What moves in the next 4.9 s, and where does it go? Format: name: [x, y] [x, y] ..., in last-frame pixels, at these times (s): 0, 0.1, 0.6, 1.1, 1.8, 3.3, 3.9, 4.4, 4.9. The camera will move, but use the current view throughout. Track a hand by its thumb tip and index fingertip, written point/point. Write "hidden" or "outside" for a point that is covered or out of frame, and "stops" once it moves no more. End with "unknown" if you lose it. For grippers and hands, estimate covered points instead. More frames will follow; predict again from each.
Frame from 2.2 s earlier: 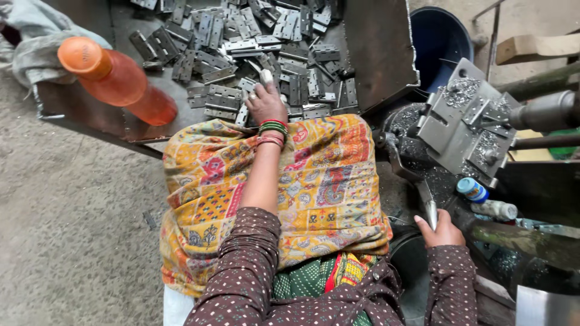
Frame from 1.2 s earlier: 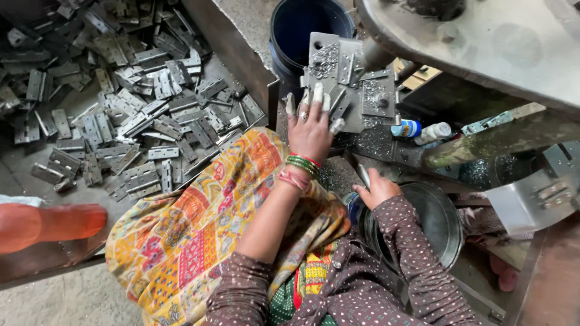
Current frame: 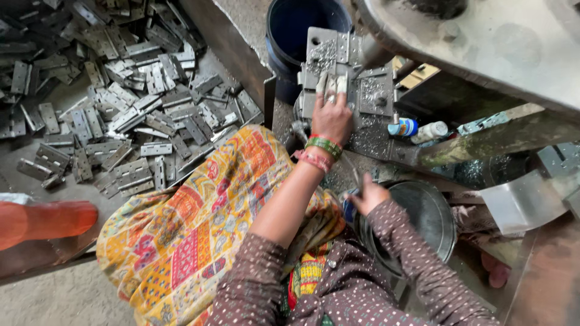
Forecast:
metal lever handle: [354, 176] [354, 173] [351, 183] [343, 202] [341, 202] [333, 211] [328, 213] [319, 238] [346, 217]
small bunch of steel hinges: [343, 83] [340, 79] [339, 91] [333, 104] [324, 141] [316, 123] [309, 124] [305, 146] [295, 166]
left hand: [343, 112]/[340, 112] [342, 101]/[340, 101] [337, 118]/[335, 118] [330, 124]/[328, 127] [332, 148]/[332, 139] [318, 146]/[316, 142] [308, 153]/[308, 150] [309, 179]/[308, 176] [91, 235]/[89, 233]
right hand: [346, 194]/[364, 181] [345, 188]/[366, 177] [347, 202]/[364, 191] [335, 221]/[351, 204] [350, 204]/[360, 191] [324, 228]/[343, 216] [319, 232]/[339, 222] [310, 247]/[326, 231] [340, 237]/[358, 227]

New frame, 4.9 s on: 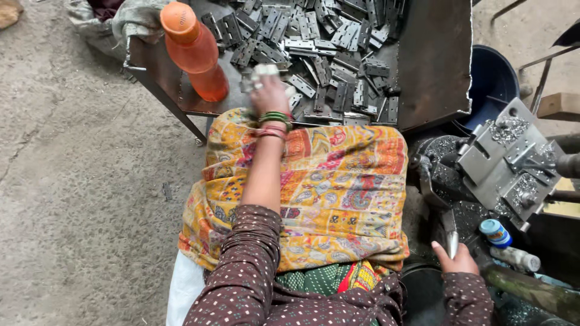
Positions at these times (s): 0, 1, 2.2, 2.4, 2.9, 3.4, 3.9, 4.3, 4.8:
metal lever handle: [449, 235] [435, 241] [440, 239] [437, 242] [421, 249] [416, 244] [417, 245] [401, 246] [411, 246]
small bunch of steel hinges: [520, 152] [520, 152] [520, 152] [520, 152] [520, 152] [520, 152] [520, 152] [510, 161] [510, 153]
small bunch of steel hinges: hidden [261, 84] [257, 75] [253, 79] [312, 108] [470, 196] [467, 180] [475, 178] [480, 171]
left hand: [278, 80]/[274, 78] [273, 96]/[275, 82] [267, 86]/[274, 82] [265, 90]/[270, 86] [317, 113]/[315, 102] [453, 219]/[473, 201] [455, 195]/[457, 187] [464, 193]/[466, 183] [467, 187]/[466, 179]
right hand: [433, 246]/[450, 252] [418, 248]/[437, 255] [424, 246]/[445, 254] [420, 250]/[441, 257] [404, 252]/[417, 249] [400, 248]/[420, 247] [401, 250]/[422, 252] [388, 250]/[405, 253] [392, 252]/[414, 255]

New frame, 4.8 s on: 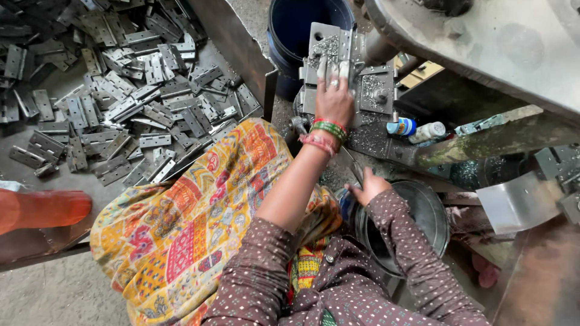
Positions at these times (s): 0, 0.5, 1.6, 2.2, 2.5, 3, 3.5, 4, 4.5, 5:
metal lever handle: [356, 171] [354, 175] [353, 176] [355, 176] [354, 177] [343, 184] [342, 184] [343, 182] [353, 177] [361, 162]
small bunch of steel hinges: [345, 76] [344, 75] [338, 114] [336, 112] [340, 96] [341, 89] [342, 80] [342, 68] [340, 74] [325, 66]
left hand: [347, 96]/[343, 90] [344, 106]/[342, 105] [347, 128]/[349, 114] [340, 135]/[335, 121] [345, 115]/[340, 103] [341, 114]/[340, 107] [344, 108]/[340, 105] [342, 99]/[339, 94] [332, 117]/[336, 105] [156, 162]/[160, 161]
right hand: [345, 189]/[365, 176] [344, 193]/[362, 180] [345, 186]/[358, 172] [347, 185]/[360, 171] [347, 186]/[360, 170] [333, 196]/[348, 186] [334, 195]/[349, 184] [337, 193]/[353, 183] [339, 191]/[360, 174] [355, 180]/[372, 172]

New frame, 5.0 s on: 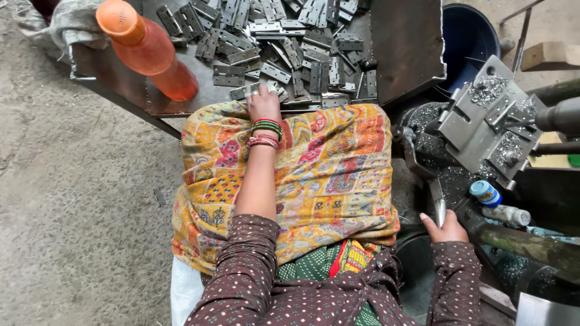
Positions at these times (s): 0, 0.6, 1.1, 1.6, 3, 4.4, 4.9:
metal lever handle: [438, 204] [422, 203] [410, 204] [415, 201] [397, 209] [413, 214] [412, 213]
small bunch of steel hinges: [264, 90] [343, 100] [442, 120] [443, 142] [453, 128] [445, 151] [455, 141]
left hand: [270, 95]/[272, 96] [345, 105]/[362, 97] [452, 153]/[463, 134] [435, 168]/[438, 157] [444, 151]/[440, 149] [439, 173]/[435, 163] [460, 159]/[468, 153]
right hand: [423, 216]/[440, 218] [406, 213]/[426, 213] [395, 213]/[416, 217] [396, 211]/[420, 214] [379, 215]/[403, 210] [401, 219]/[419, 214] [401, 217]/[417, 214]

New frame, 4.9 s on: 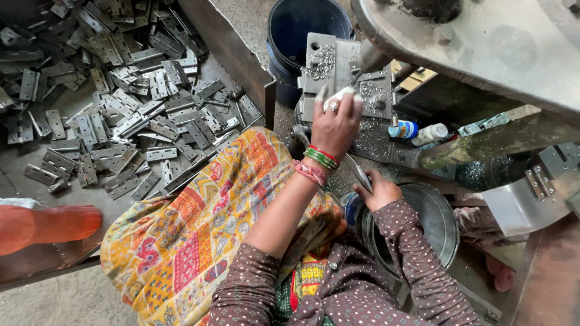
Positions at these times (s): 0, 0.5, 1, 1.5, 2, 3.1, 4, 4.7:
metal lever handle: [362, 177] [362, 176] [351, 186] [352, 184] [359, 178] [376, 161] [365, 173] [366, 172]
small bunch of steel hinges: [344, 101] [346, 104] [346, 90] [347, 80] [347, 71] [353, 64] stops
small bunch of steel hinges: hidden hidden hidden hidden hidden [187, 112] [339, 96] [353, 115]
left hand: [351, 115]/[353, 107] [349, 127]/[346, 120] [344, 115]/[343, 111] [348, 103]/[345, 103] [347, 100]/[345, 97] [204, 124]/[204, 112] [338, 108]/[327, 88] [352, 134]/[347, 120]
right hand: [355, 186]/[366, 174] [353, 186]/[367, 173] [343, 195]/[355, 185] [347, 197]/[362, 183] [350, 196]/[367, 186] [371, 178]/[387, 170] [357, 187]/[376, 180] [357, 188]/[377, 179]

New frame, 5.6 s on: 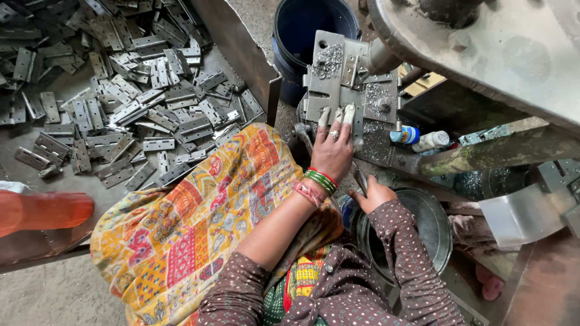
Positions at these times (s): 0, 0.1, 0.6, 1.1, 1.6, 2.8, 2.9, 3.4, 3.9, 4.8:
metal lever handle: [360, 178] [360, 179] [347, 188] [355, 188] [358, 182] [359, 184] [359, 183] [359, 183] [359, 184] [347, 191]
small bunch of steel hinges: [352, 72] [352, 72] [352, 62] [354, 54] hidden hidden hidden hidden hidden hidden
small bunch of steel hinges: [351, 120] [351, 109] [350, 95] [351, 84] [351, 78] [349, 117] [349, 116] [349, 118] [350, 98] [350, 99]
left hand: [348, 144]/[345, 130] [347, 133]/[346, 123] [348, 116]/[345, 109] [352, 104]/[347, 99] [348, 107]/[346, 107] [351, 125]/[349, 108] [347, 126]/[345, 108] [349, 143]/[344, 128] [349, 119]/[346, 109] [348, 121]/[348, 116]
right hand: [349, 193]/[369, 182] [349, 193]/[369, 184] [342, 199]/[356, 191] [349, 197]/[365, 190] [351, 199]/[368, 192] [349, 197]/[369, 189] [349, 198]/[369, 189] [349, 198]/[368, 188] [350, 199]/[369, 191] [339, 201]/[353, 190]

